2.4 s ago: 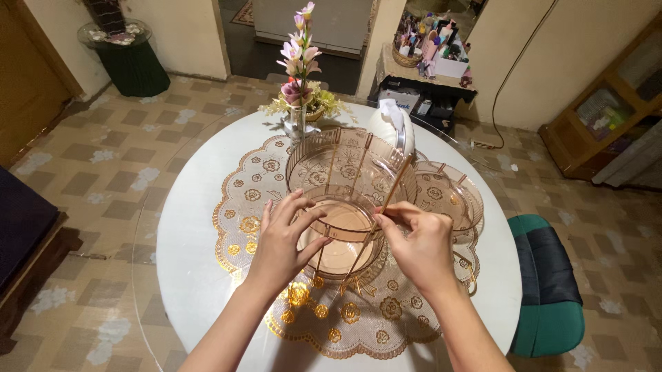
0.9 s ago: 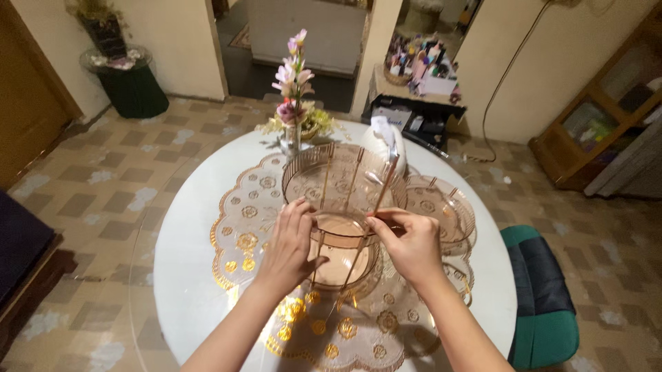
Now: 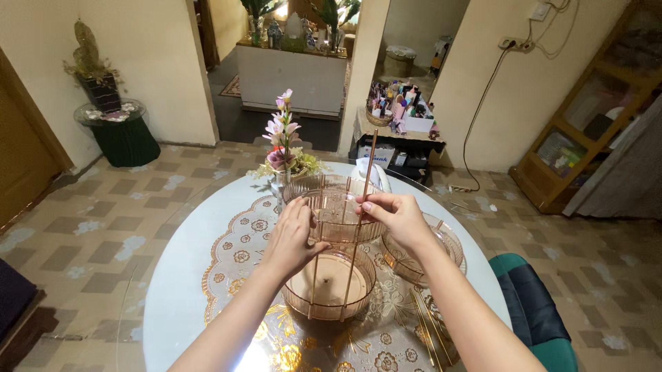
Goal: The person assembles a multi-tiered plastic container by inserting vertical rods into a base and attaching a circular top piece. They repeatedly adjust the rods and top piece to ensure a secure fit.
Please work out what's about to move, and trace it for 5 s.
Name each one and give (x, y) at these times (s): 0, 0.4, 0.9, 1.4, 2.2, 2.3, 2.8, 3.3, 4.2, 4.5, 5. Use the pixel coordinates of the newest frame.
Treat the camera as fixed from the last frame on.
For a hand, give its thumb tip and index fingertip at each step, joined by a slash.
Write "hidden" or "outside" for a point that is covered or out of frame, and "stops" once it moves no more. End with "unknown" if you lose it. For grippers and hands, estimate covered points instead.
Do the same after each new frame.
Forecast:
tiered clear pink plastic container: (329, 246) (330, 246) (326, 246) (323, 245) (315, 284) (315, 288) (305, 299) (308, 297) (305, 287) stops
thin gold metal rod: (368, 173) (371, 174) (361, 176) (354, 175) (419, 219) (423, 232) (420, 270) (422, 272) (421, 268) (420, 269) (416, 272)
left hand: (327, 246)/(309, 222) (328, 247)/(310, 222) (320, 254)/(296, 220) (324, 272)/(306, 258) (315, 275)/(317, 223) (315, 278)/(319, 226) (316, 287)/(326, 240) (315, 284)/(328, 239) (371, 296)/(347, 234) stops
right hand: (367, 206)/(359, 200) (370, 204)/(360, 193) (353, 201)/(346, 202) (343, 192)/(338, 193) (411, 220)/(401, 222) (414, 230)/(405, 233) (417, 267)/(405, 271) (405, 275)/(404, 264) (389, 271)/(397, 272) (392, 273)/(395, 272) (390, 279)/(389, 273)

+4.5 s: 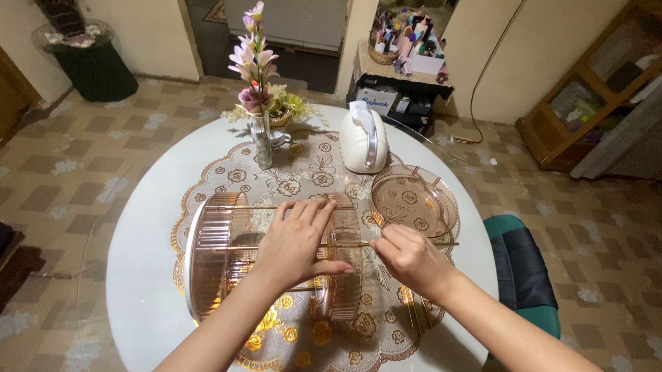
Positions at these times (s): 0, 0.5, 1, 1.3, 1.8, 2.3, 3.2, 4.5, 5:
right hand: (377, 246)/(380, 246) (374, 251)/(374, 245) (373, 254)/(374, 243) (382, 257)/(381, 241) (379, 249)/(378, 243) (375, 251)/(383, 251) (371, 252)/(372, 240) (373, 252)/(374, 249) (392, 245)/(394, 238)

